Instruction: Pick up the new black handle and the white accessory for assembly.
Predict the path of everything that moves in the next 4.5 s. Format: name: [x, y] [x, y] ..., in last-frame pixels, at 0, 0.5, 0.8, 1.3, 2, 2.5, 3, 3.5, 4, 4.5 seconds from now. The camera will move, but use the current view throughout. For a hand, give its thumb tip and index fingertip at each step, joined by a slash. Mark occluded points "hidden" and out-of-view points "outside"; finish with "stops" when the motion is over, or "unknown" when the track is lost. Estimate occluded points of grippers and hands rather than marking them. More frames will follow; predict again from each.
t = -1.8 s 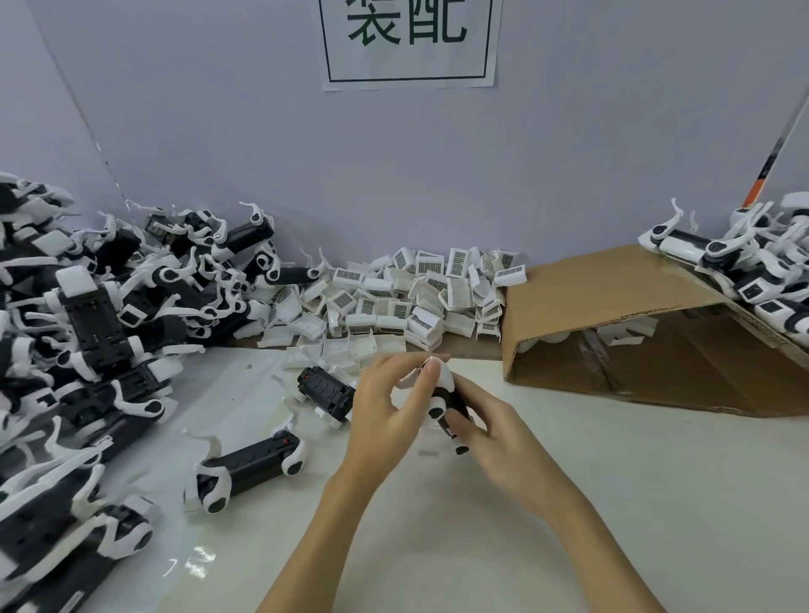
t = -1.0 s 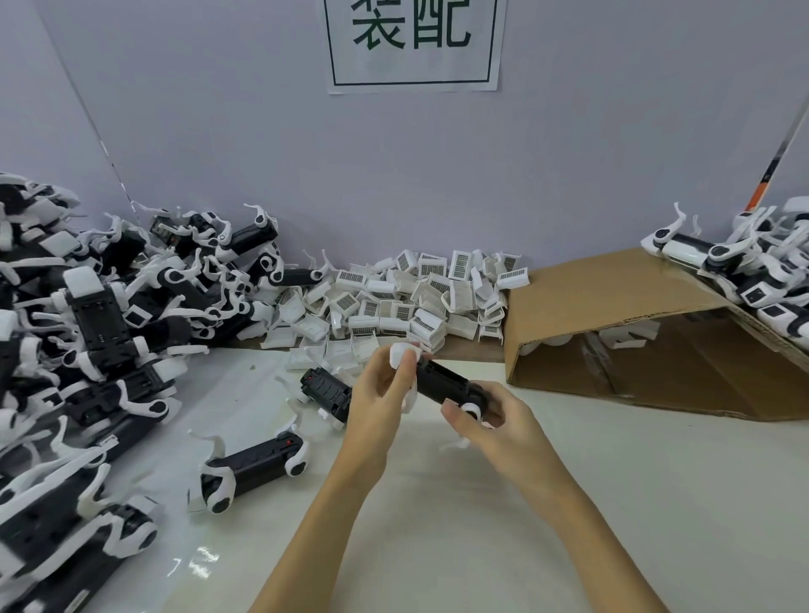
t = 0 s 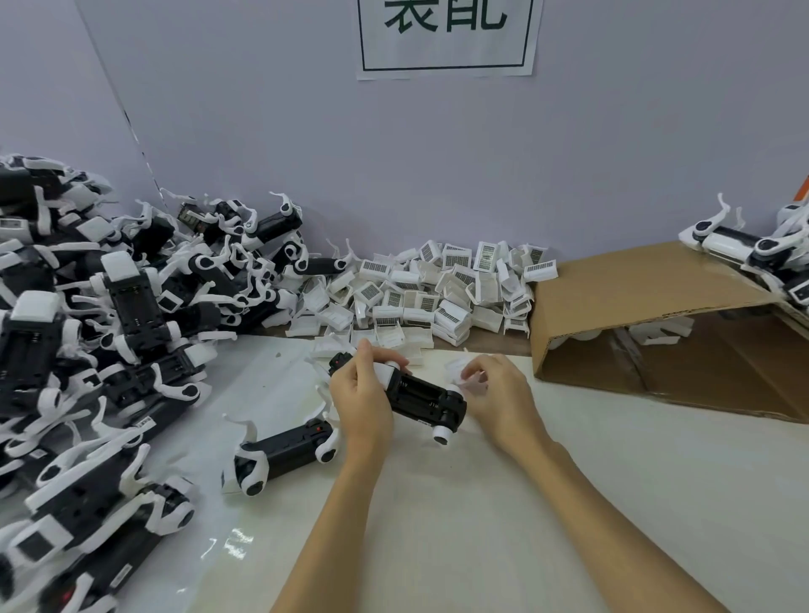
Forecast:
black handle with white legs: [420, 397] [452, 404] [451, 398] [462, 407] [485, 384] [484, 395] [485, 388] [481, 383] [488, 386] [504, 363]
white cover with grille: [461, 372] [518, 383] [502, 363] [464, 398] [498, 379] [496, 389] [489, 405] [483, 398] [497, 376] hidden
left hand: [360, 341]/[407, 364] [389, 348]/[432, 366] [374, 341]/[434, 374] [389, 336]/[445, 377] [492, 362]/[482, 376] [490, 361]/[470, 389] [492, 387]/[475, 346] [484, 372]/[467, 367] [479, 371]/[462, 362] [439, 345]/[443, 351]
right hand: [460, 386]/[462, 381] [539, 366]/[512, 368] [493, 378]/[494, 360] [460, 411]/[465, 363] [486, 403]/[498, 355] [473, 411]/[476, 370] [487, 394]/[489, 371] [486, 393]/[490, 357] [493, 403]/[501, 358] [496, 373]/[509, 370]

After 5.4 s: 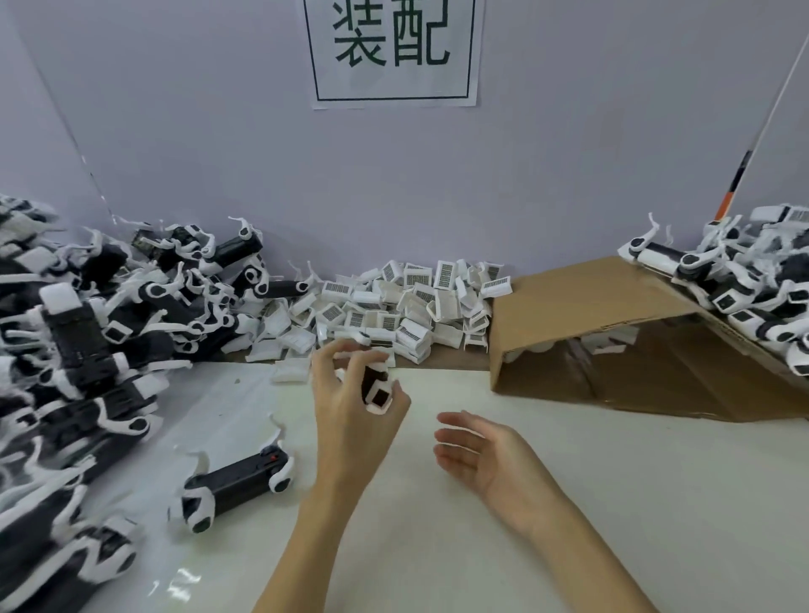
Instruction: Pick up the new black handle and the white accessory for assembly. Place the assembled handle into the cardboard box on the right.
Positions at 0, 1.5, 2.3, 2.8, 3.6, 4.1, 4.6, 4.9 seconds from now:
black handle with white legs: [369, 383] [458, 404] [441, 392] [420, 409] [456, 405] [449, 412] [446, 401] [394, 417]
left hand: [395, 386]/[386, 360] [410, 413]/[421, 361] [414, 385]/[418, 367] [364, 351]/[403, 368] [435, 389]/[439, 379] [434, 379]/[452, 384] [380, 355]/[427, 373] [346, 365]/[373, 395]
right hand: [457, 413]/[434, 422] [482, 398]/[454, 399] [468, 411]/[460, 383] [440, 447]/[441, 388] [497, 389]/[475, 392] [453, 433]/[442, 401] [489, 389]/[469, 378] [452, 391]/[429, 383]

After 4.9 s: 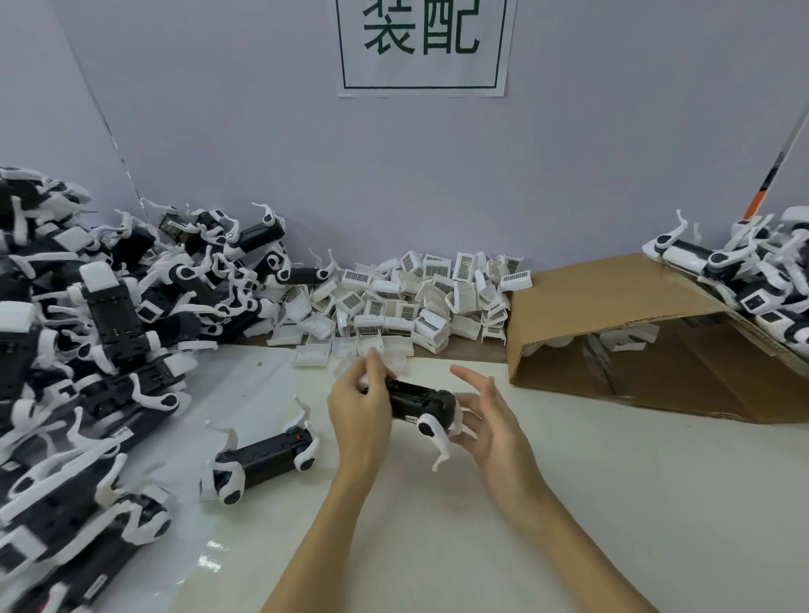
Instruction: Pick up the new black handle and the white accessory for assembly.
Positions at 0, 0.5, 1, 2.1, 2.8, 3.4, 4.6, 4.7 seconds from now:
black handle with white legs: [415, 402] [397, 390] [400, 391] [455, 449] [451, 417] [449, 413] [444, 407] [444, 406]
white cover with grille: [398, 359] [411, 353] [422, 347] [475, 389] [459, 388] [442, 397] stops
left hand: [368, 350]/[393, 380] [342, 352]/[380, 367] [350, 357]/[381, 376] [452, 371]/[457, 405] [405, 361]/[427, 395] [408, 353]/[422, 384] [418, 372]/[427, 375] [430, 373]/[431, 375]
right hand: [473, 379]/[449, 370] [373, 357]/[374, 352] [426, 348]/[425, 352] [491, 380]/[470, 369] [464, 391]/[463, 372] [446, 409]/[451, 392] [443, 418]/[441, 378] [442, 416]/[440, 377]

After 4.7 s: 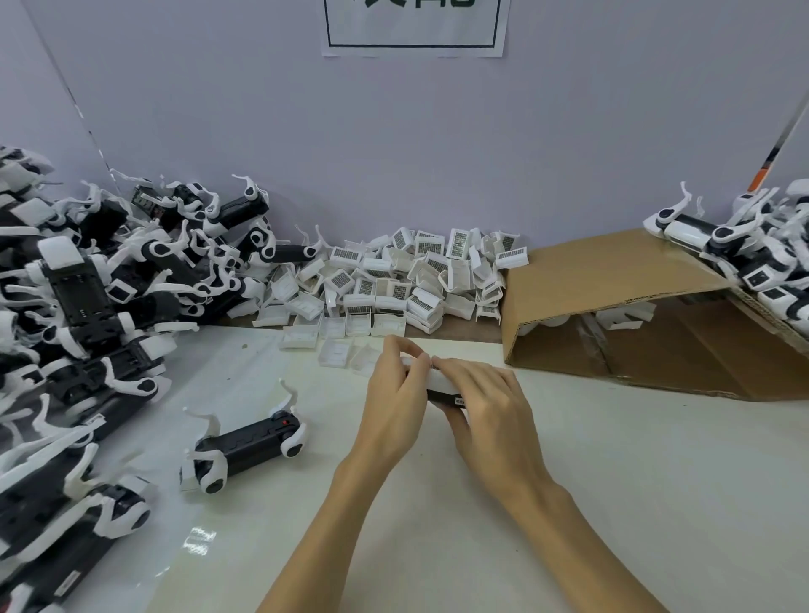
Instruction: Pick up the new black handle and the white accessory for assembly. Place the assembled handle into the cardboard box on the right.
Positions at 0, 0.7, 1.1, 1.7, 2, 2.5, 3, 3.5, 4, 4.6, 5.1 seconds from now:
black handle with white legs: [440, 389] [462, 381] [457, 384] [430, 370] [442, 373] [449, 376] [713, 161] hidden hidden hidden hidden
black handle with white legs: [248, 446] [248, 446] [248, 446] [248, 446] [248, 446] [248, 446] [248, 446] [246, 448] [390, 392] [467, 359] [461, 358]
white cover with grille: [440, 379] [465, 388] [455, 404] [444, 366] [452, 362] [467, 367] hidden hidden hidden hidden hidden
left hand: [425, 355]/[426, 357] [461, 387]/[450, 360] [460, 378]/[449, 365] [438, 351]/[436, 366] [402, 323]/[408, 360] [416, 337]/[441, 359] [374, 347]/[397, 345] [348, 379]/[331, 378] [424, 338]/[427, 334] [447, 348]/[418, 341] [432, 344]/[437, 362]
right hand: [438, 399]/[436, 359] [452, 404]/[464, 372] [458, 394]/[453, 371] [458, 385]/[456, 344] [455, 389]/[455, 355] [452, 394]/[457, 366] [676, 214]/[635, 207] [473, 370]/[449, 374] [452, 378]/[425, 386] [493, 346]/[474, 348] [487, 346]/[466, 347]

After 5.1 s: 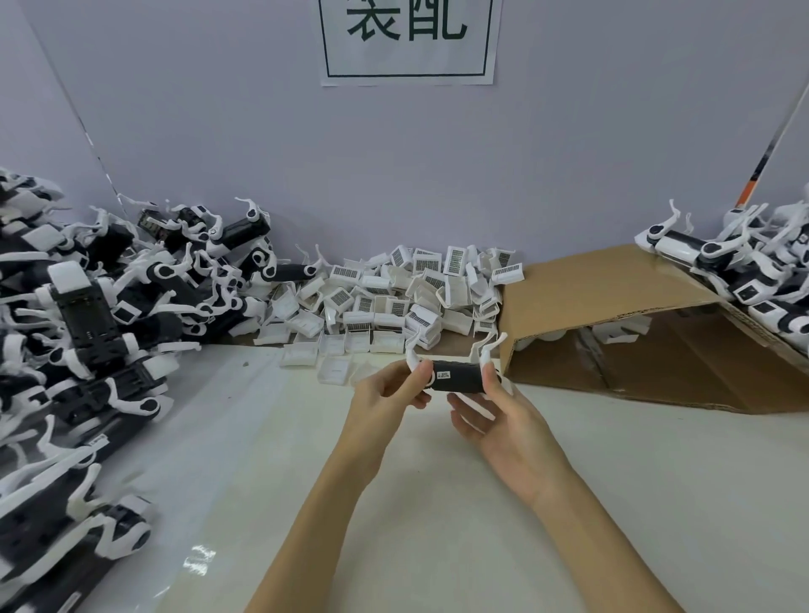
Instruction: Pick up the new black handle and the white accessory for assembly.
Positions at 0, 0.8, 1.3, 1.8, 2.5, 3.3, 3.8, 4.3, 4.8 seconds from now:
black handle with white legs: [455, 375] [445, 391] [445, 367] [480, 388] [452, 401] [304, 375] [323, 375] [414, 399] [436, 413]
white cover with grille: [364, 374] [364, 374] [364, 374] [364, 374] [364, 374] [364, 374] [401, 381] [500, 391] [438, 396]
left hand: [427, 362]/[433, 379] [425, 370]/[421, 379] [425, 366]/[413, 334] [489, 406]/[474, 349] [445, 378]/[440, 365] [253, 370]/[293, 370] [276, 366]/[309, 371] [351, 349]/[390, 381] [378, 347]/[417, 381]
right hand: [482, 363]/[463, 364] [478, 372]/[462, 355] [474, 374]/[492, 342] [475, 377]/[456, 388] [443, 421]/[439, 370] [416, 411]/[384, 380] [409, 380]/[409, 385] [470, 390]/[482, 361] [427, 403]/[432, 361]

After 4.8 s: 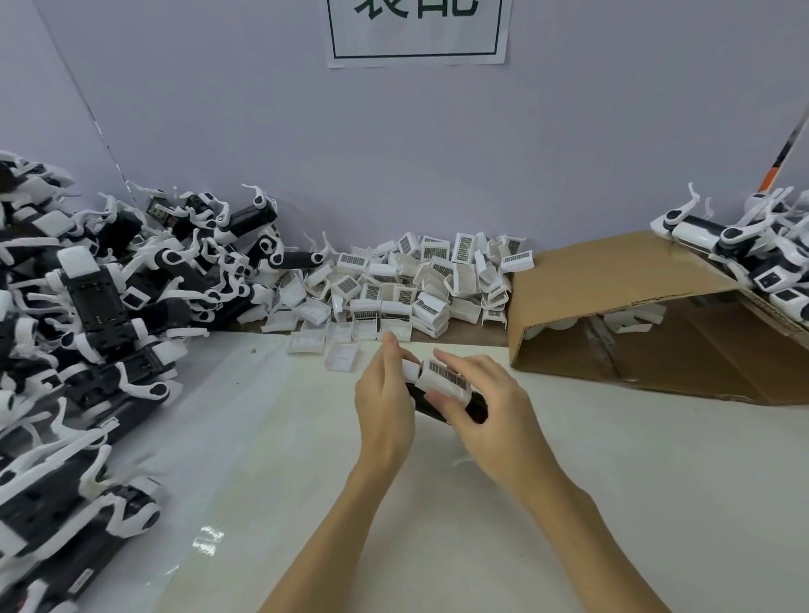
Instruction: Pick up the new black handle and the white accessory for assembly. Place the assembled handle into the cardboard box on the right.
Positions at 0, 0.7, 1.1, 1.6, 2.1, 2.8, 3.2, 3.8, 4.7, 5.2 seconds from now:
black handle with white legs: [442, 398] [427, 391] [429, 392] [434, 383] [460, 369] [426, 382] [449, 382] [778, 154] hidden hidden
black handle with white legs: [96, 300] [96, 300] [96, 300] [96, 300] [96, 300] [96, 300] [96, 300] [96, 300] [96, 300] [208, 303]
white cover with grille: [445, 380] [429, 385] [431, 385] [447, 387] [452, 390] [435, 379] [464, 377] hidden hidden hidden
left hand: [385, 333]/[424, 367] [378, 335]/[408, 375] [385, 330]/[405, 367] [436, 342]/[440, 364] [443, 371]/[440, 352] [420, 341]/[414, 361] [444, 361]/[437, 362] [376, 330]/[415, 357] [226, 318]/[210, 276] [285, 334]/[296, 291]
right hand: [435, 390]/[440, 348] [439, 414]/[426, 364] [427, 411]/[429, 354] [454, 407]/[446, 380] [466, 379]/[461, 348] [427, 408]/[434, 357] [446, 401]/[458, 370] [701, 192]/[624, 223] [459, 382]/[439, 386] [457, 384]/[437, 387]

